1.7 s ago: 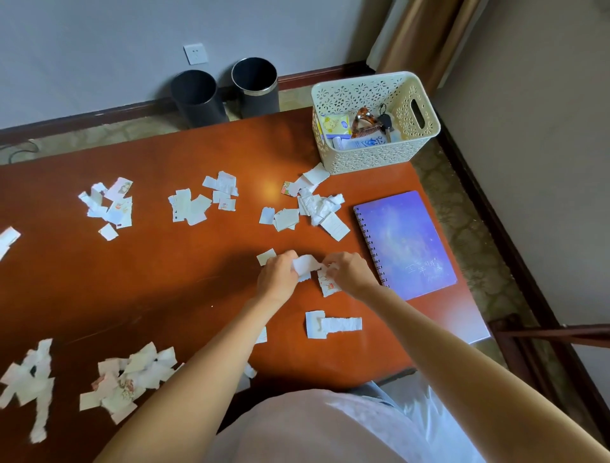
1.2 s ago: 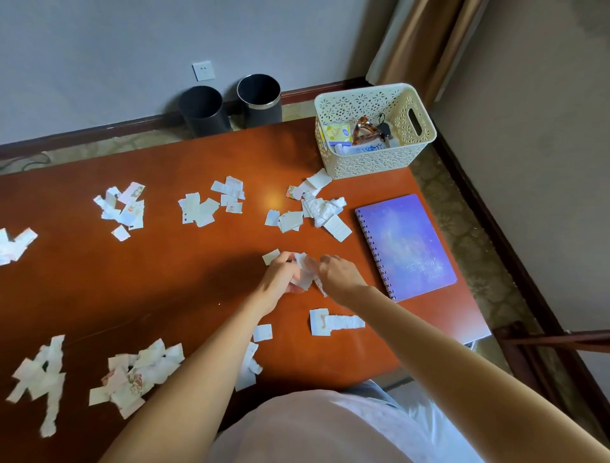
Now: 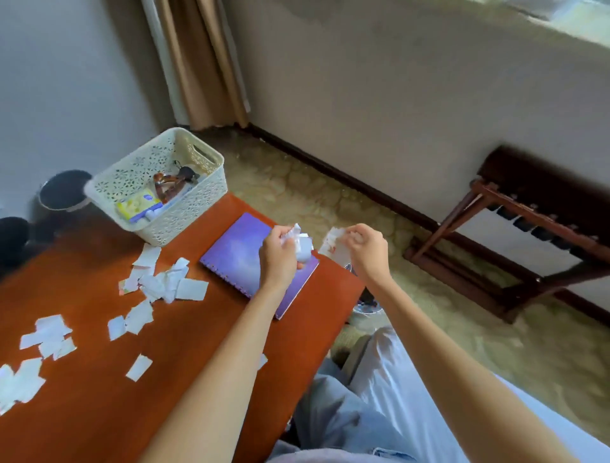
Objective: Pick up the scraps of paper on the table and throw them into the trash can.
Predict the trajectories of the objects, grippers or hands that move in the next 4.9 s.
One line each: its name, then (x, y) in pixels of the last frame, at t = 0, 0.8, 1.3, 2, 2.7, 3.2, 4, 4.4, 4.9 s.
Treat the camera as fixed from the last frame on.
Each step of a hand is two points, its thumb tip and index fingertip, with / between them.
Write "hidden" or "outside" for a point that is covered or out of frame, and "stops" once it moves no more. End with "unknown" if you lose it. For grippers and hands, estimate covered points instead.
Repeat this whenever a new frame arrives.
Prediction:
small bunch of white paper scraps: (300, 244) (375, 256) (364, 277) (388, 242) hidden hidden hidden hidden hidden
paper scraps with orange print: (335, 244) (389, 264) (372, 286) (395, 242) hidden hidden hidden hidden hidden
bunch of white paper scraps: (262, 361) (262, 361) (262, 361) (262, 361) (262, 361) (239, 373) (198, 353) (198, 353) (205, 357)
left hand: (295, 225)/(297, 233) (370, 251)/(370, 251) (358, 276)/(361, 272) (376, 198)/(379, 199) (211, 328)/(209, 315) (230, 393)/(208, 376) (143, 355)/(135, 357) (153, 353)/(144, 350) (198, 360)/(192, 344)
right hand: (351, 236)/(344, 234) (403, 259)/(396, 262) (381, 280)/(379, 280) (401, 210)/(396, 211) (263, 307)/(249, 299) (257, 363)/(243, 351) (189, 301)/(192, 278) (191, 296)/(197, 290) (199, 306)/(211, 302)

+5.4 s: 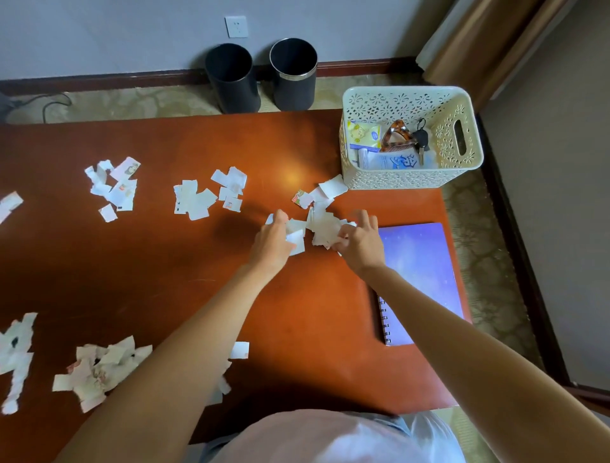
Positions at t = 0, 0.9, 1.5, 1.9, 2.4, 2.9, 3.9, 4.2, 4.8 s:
bunch of white paper scraps: (295, 240) (304, 231) (290, 242) (307, 259) (293, 242) (386, 234) (473, 345) (436, 346) (425, 349)
bunch of pale paper scraps: (328, 229) (326, 233) (332, 238) (325, 237) (332, 233) (431, 260) (494, 368) (447, 363) (434, 356)
left hand: (289, 242)/(284, 220) (304, 237)/(298, 228) (285, 237)/(278, 224) (309, 255)/(296, 235) (292, 236)/(290, 236) (396, 237)/(396, 230) (498, 344)/(497, 341) (458, 343)/(456, 341) (476, 337)/(481, 345)
right hand: (337, 242)/(342, 236) (332, 251)/(333, 249) (344, 255)/(340, 244) (336, 246)/(336, 231) (341, 247)/(335, 239) (426, 283)/(432, 279) (507, 385)/(511, 380) (461, 374)/(457, 368) (483, 369)/(473, 365)

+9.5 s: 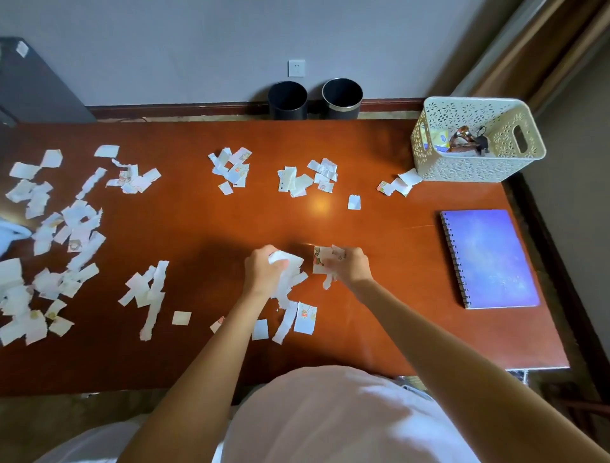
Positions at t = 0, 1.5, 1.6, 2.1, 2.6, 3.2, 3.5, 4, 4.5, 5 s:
large bunch of torn paper scraps: (287, 273) outside (589, 357) (501, 358) (516, 358) hidden hidden hidden hidden hidden
bunch of printed paper scraps: (328, 262) outside (608, 380) (508, 376) (516, 367) hidden hidden hidden hidden hidden
handful of white paper pieces: (259, 329) (259, 329) (259, 329) (259, 329) (259, 329) (259, 329) (259, 329) (259, 329) (259, 325) (233, 334)
handful of printed paper pieces: (302, 318) (302, 318) (302, 318) (302, 318) (302, 318) (302, 318) (302, 318) (302, 318) (304, 317) (288, 330)
left hand: (283, 255)/(277, 252) outside/(597, 342) (595, 357)/(569, 347) (500, 354)/(494, 351) (515, 343)/(510, 343) outside (473, 200)/(471, 201) (272, 304)/(266, 289) (263, 327)/(252, 314) (236, 333)/(224, 306)
right hand: (327, 258)/(330, 256) outside (600, 378)/(599, 380) (510, 379)/(508, 377) (530, 376)/(525, 375) outside (527, 228)/(519, 218) (306, 322)/(306, 286) (306, 318)/(307, 301) (292, 330)/(276, 319)

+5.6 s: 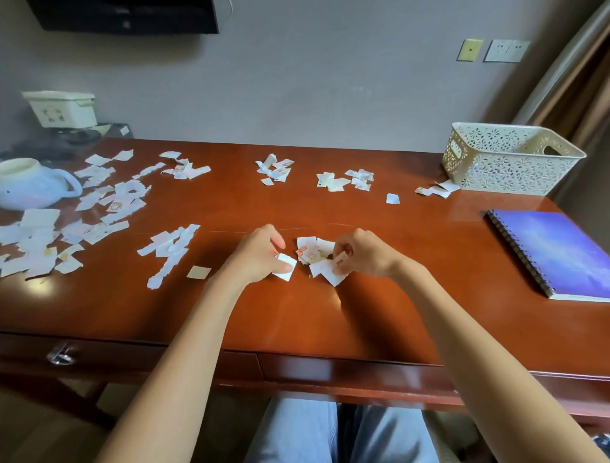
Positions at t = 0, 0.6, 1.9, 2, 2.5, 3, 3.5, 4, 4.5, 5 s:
handful of white paper pieces: (284, 266) (308, 251) (337, 190) (337, 189) (332, 193) (346, 183) (557, 258) outside outside outside
handful of printed paper pieces: (327, 266) (332, 258) (359, 188) (359, 186) (357, 192) (395, 183) outside outside outside outside
left hand: (287, 261)/(282, 242) (311, 258)/(305, 243) (342, 187)/(328, 180) (342, 190)/(327, 183) (339, 191)/(328, 178) (355, 170)/(346, 159) (598, 252)/(590, 239) outside outside outside/(602, 452)
right hand: (334, 270)/(334, 261) (329, 262)/(331, 248) (357, 189)/(362, 182) (355, 188)/(363, 184) (357, 189)/(369, 182) (402, 185)/(412, 182) outside outside outside outside

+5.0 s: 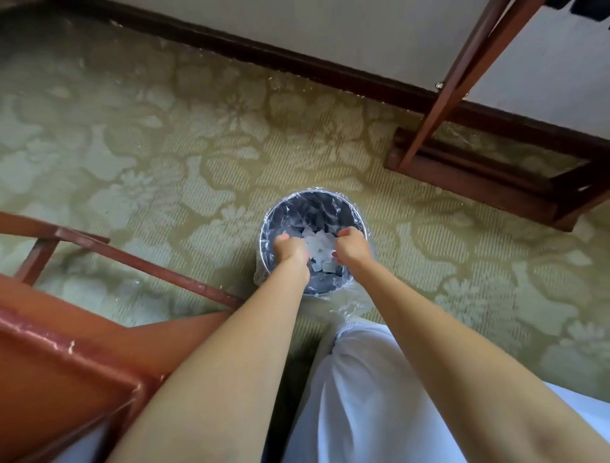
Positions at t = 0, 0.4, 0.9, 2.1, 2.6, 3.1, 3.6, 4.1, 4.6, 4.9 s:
left hand: (290, 246)/(286, 235) (301, 196)/(317, 158) unknown
right hand: (340, 242)/(337, 235) (385, 184)/(370, 180) unknown

